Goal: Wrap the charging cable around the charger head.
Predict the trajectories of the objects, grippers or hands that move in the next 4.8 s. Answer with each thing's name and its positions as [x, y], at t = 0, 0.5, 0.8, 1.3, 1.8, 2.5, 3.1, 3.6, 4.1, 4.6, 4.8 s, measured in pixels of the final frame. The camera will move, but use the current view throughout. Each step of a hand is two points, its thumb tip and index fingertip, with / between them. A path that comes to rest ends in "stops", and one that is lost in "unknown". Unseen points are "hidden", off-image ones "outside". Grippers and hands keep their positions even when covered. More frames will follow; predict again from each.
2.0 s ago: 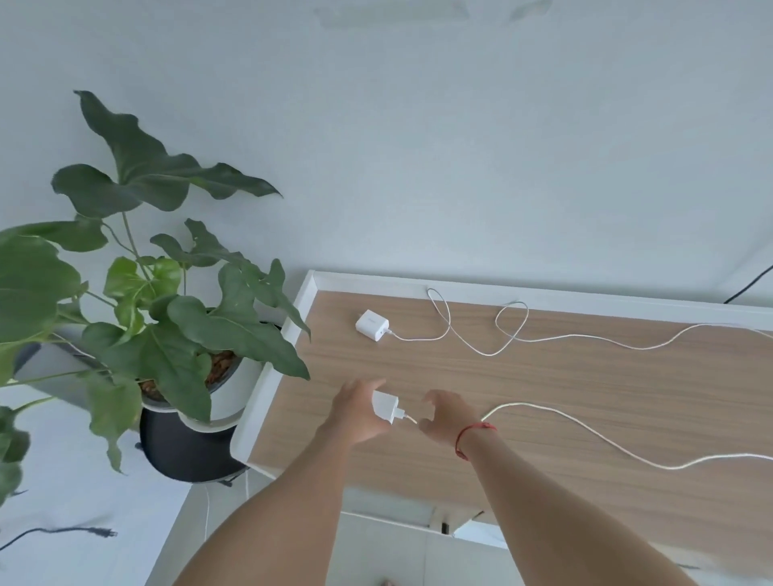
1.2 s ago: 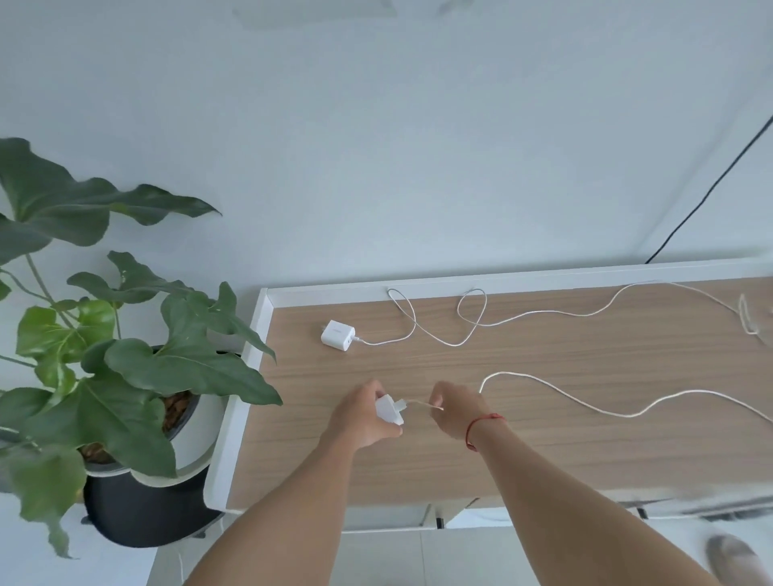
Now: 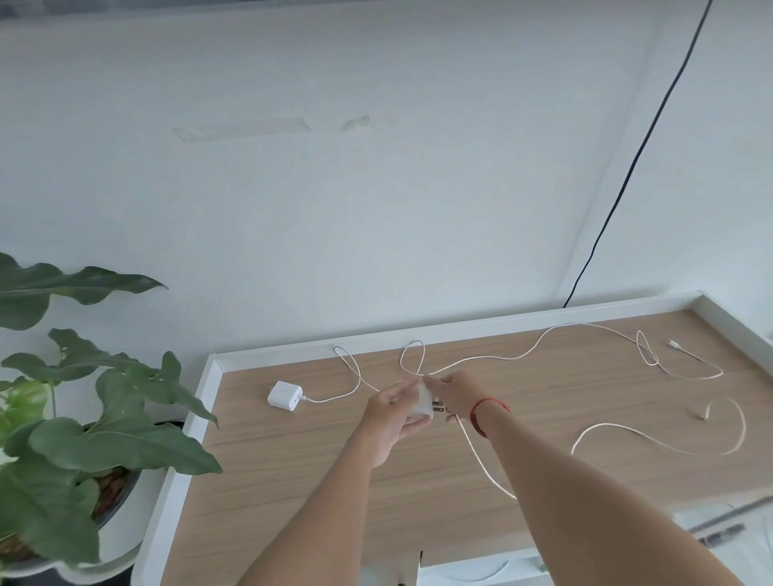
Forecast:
white charger with cable: [422, 402] [425, 404] [425, 402] [421, 375] [407, 389] [425, 394] [411, 384] [395, 378] [408, 377] [407, 382] [402, 381]
left hand: [419, 390]/[424, 381] [432, 397]/[431, 388] [429, 402]/[433, 392] [412, 368]/[421, 355] [403, 389]/[409, 374] [432, 386]/[432, 388] [404, 365]/[416, 372] [388, 372]/[395, 370] [399, 381]/[410, 364] [394, 372]/[410, 371] [396, 375]/[411, 376]
right hand: [425, 377]/[432, 401] [423, 366]/[421, 380] [425, 370]/[421, 385] [416, 397]/[411, 408] [417, 395]/[426, 409] [405, 367]/[434, 369] [406, 356]/[425, 368] [398, 402]/[405, 415] [413, 393]/[435, 399] [414, 403]/[429, 400] [414, 399]/[430, 404]

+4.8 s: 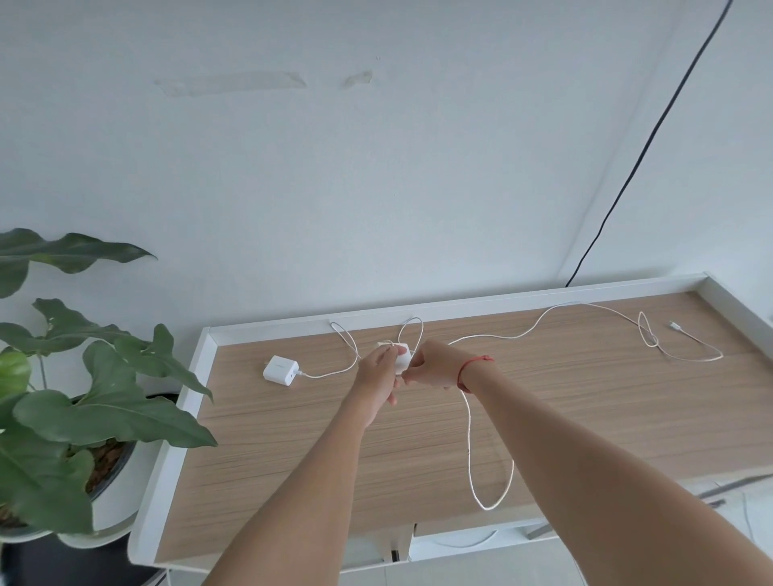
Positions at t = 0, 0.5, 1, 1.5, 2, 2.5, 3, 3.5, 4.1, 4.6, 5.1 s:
white charger with cable: [401, 358] [401, 374] [405, 360] [407, 330] [384, 356] [399, 373] [408, 365] [409, 321] [387, 344] [391, 368] [411, 354]
left hand: [394, 352]/[410, 352] [399, 363]/[410, 366] [398, 332]/[416, 344] [393, 312]/[408, 322] [378, 345]/[389, 359] [397, 352]/[400, 370] [410, 334]/[413, 358] [397, 298]/[402, 317] [382, 327]/[387, 344] [385, 341]/[397, 361] [414, 330]/[423, 345]
right hand: [413, 377]/[429, 382] [414, 382]/[423, 394] [391, 319]/[403, 343] [414, 334]/[402, 337] [381, 365]/[393, 385] [382, 359]/[398, 379] [390, 308]/[404, 333] [418, 329]/[420, 340] [381, 364]/[385, 386] [390, 344]/[396, 364] [400, 309]/[419, 331]

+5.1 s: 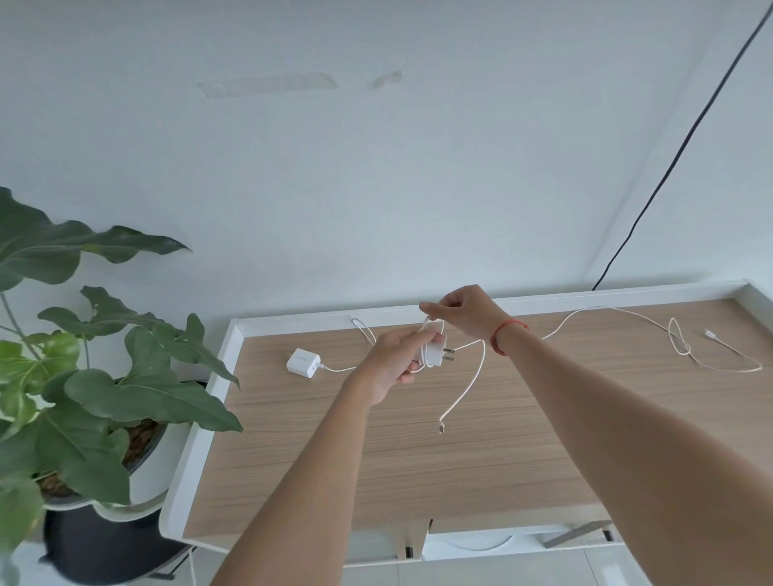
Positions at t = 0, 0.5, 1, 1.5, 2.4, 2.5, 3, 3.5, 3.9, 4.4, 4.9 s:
white charger with cable: [432, 350] [425, 311] [399, 334] [426, 347] [416, 321] [411, 324] [430, 385] [439, 396] [431, 390] [420, 406] [413, 409]
left hand: [436, 327]/[445, 342] [414, 292]/[428, 298] [407, 322]/[413, 339] [404, 304]/[441, 336] [407, 301]/[420, 309] [402, 306]/[415, 313] [430, 370]/[441, 371] [441, 388]/[447, 390] [425, 377]/[436, 392] [421, 384]/[415, 410] [409, 392]/[414, 412]
right hand: [422, 306]/[440, 329] [429, 327]/[426, 345] [405, 333]/[414, 355] [410, 320]/[431, 332] [421, 317]/[424, 318] [422, 336]/[423, 333] [443, 405]/[431, 390] [456, 403]/[452, 397] [439, 390]/[440, 386] [430, 392]/[424, 399] [423, 394]/[417, 401]

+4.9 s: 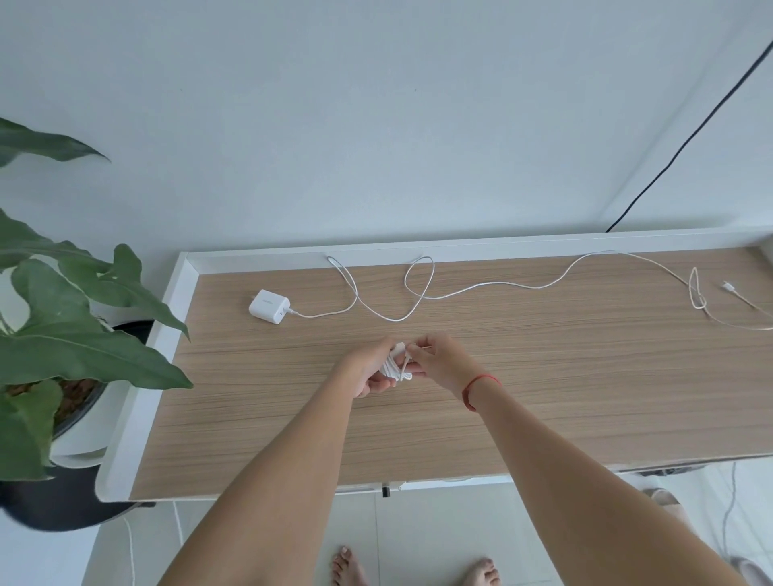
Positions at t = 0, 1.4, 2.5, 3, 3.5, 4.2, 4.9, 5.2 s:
left hand: [392, 345]/[397, 367] [404, 334]/[394, 341] [409, 347]/[399, 344] [413, 348]/[398, 353] [402, 352]/[400, 346] [409, 349]/[401, 334] [397, 353]/[388, 325] [402, 350]/[391, 323]
right hand: [409, 347]/[401, 356] [410, 338]/[400, 347] [407, 328]/[402, 334] [407, 327]/[401, 333] [397, 318]/[394, 328] [400, 329]/[396, 332] [408, 350]/[407, 347] [412, 352]/[410, 354]

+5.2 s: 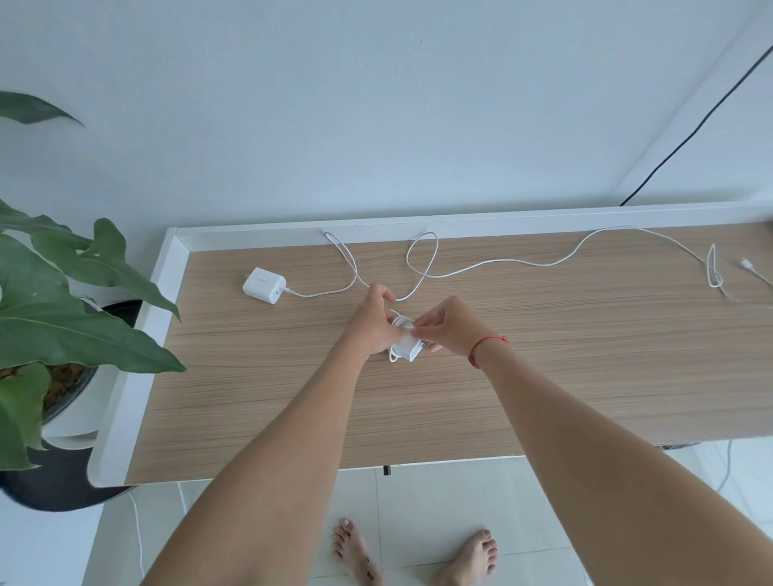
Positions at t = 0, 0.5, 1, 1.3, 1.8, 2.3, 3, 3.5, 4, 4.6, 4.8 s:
white charger with cable: [406, 342] [406, 343] [408, 344] [402, 342] [405, 342] [409, 342] [414, 346] [410, 340] [413, 350] [577, 293] [667, 275]
left hand: [405, 331]/[393, 302] [396, 332]/[395, 303] [405, 331]/[395, 307] [397, 330]/[390, 306] [393, 322]/[389, 304] [391, 329]/[394, 305] [406, 336]/[418, 332] [430, 354]/[407, 328] [414, 332]/[401, 323] [554, 278]/[543, 265] [635, 263]/[620, 249]
right hand: [415, 333]/[413, 335] [401, 326]/[411, 328] [416, 331]/[421, 329] [410, 323]/[413, 320] [411, 334]/[414, 325] [413, 324]/[417, 327] [426, 315]/[425, 333] [423, 337]/[425, 344] [421, 343]/[420, 353] [566, 271]/[564, 292] [645, 256]/[640, 272]

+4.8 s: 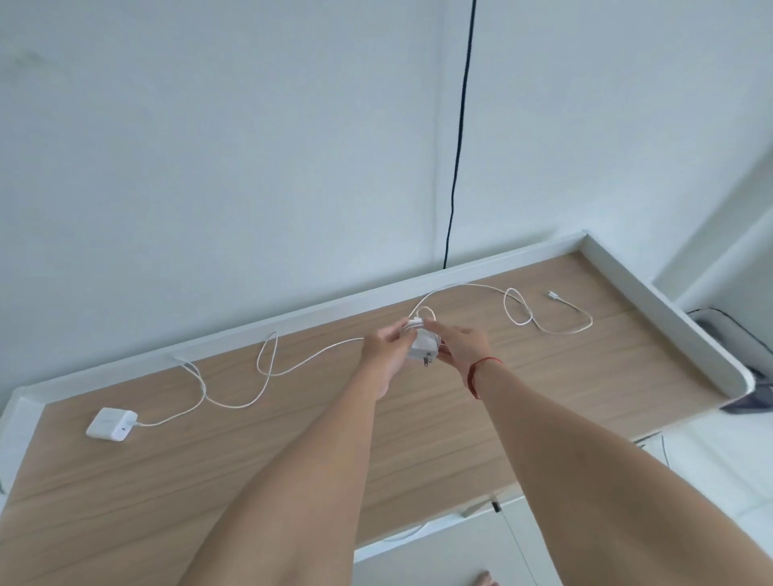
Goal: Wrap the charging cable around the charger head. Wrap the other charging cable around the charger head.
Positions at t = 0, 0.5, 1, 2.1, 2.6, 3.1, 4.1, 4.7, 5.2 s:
white charger with cable: [422, 343] [502, 349] [507, 368] [521, 365] stops
white charger with cable: [111, 424] [111, 424] [111, 424] [111, 424] [111, 424] [139, 432] [221, 395] [233, 385] [239, 393]
left hand: [415, 332]/[409, 319] [506, 342]/[491, 329] [508, 361]/[496, 350] [313, 354]/[301, 352] [132, 427]/[143, 402] [120, 443]/[132, 415] [234, 389]/[228, 393] [225, 376]/[204, 363] [223, 386]/[206, 366]
right hand: [421, 324]/[425, 337] [509, 328]/[509, 335] [512, 336]/[519, 356] [341, 325]/[348, 319] [181, 392]/[171, 397] [187, 409]/[196, 404] [259, 358]/[273, 369] [233, 333]/[239, 337] [249, 350]/[265, 347]

